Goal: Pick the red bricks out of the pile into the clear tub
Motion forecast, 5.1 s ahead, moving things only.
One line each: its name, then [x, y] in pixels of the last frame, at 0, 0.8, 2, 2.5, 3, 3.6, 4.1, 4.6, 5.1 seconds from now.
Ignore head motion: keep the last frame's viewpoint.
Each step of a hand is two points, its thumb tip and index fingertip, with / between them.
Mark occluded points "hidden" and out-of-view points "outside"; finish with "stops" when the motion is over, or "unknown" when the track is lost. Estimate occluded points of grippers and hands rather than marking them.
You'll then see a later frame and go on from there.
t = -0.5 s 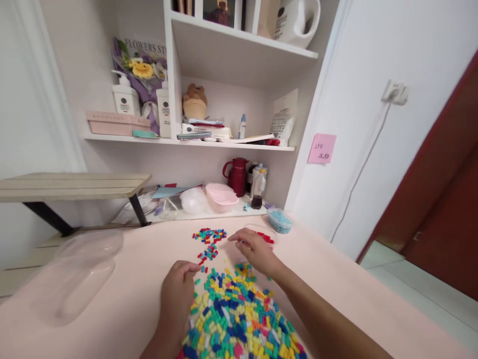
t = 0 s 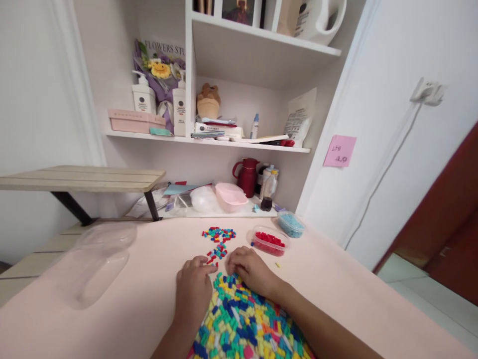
small red brick: hidden hidden hidden [228, 256] [229, 258] [234, 254] [270, 231] hidden hidden
right hand: [235, 267]/[226, 273] [232, 264]/[223, 260] [247, 248]/[233, 238] [237, 254]/[230, 251] [233, 260]/[227, 257] [237, 254]/[232, 255] [274, 228]/[268, 227] [237, 260]/[225, 261] [226, 263]/[222, 256]

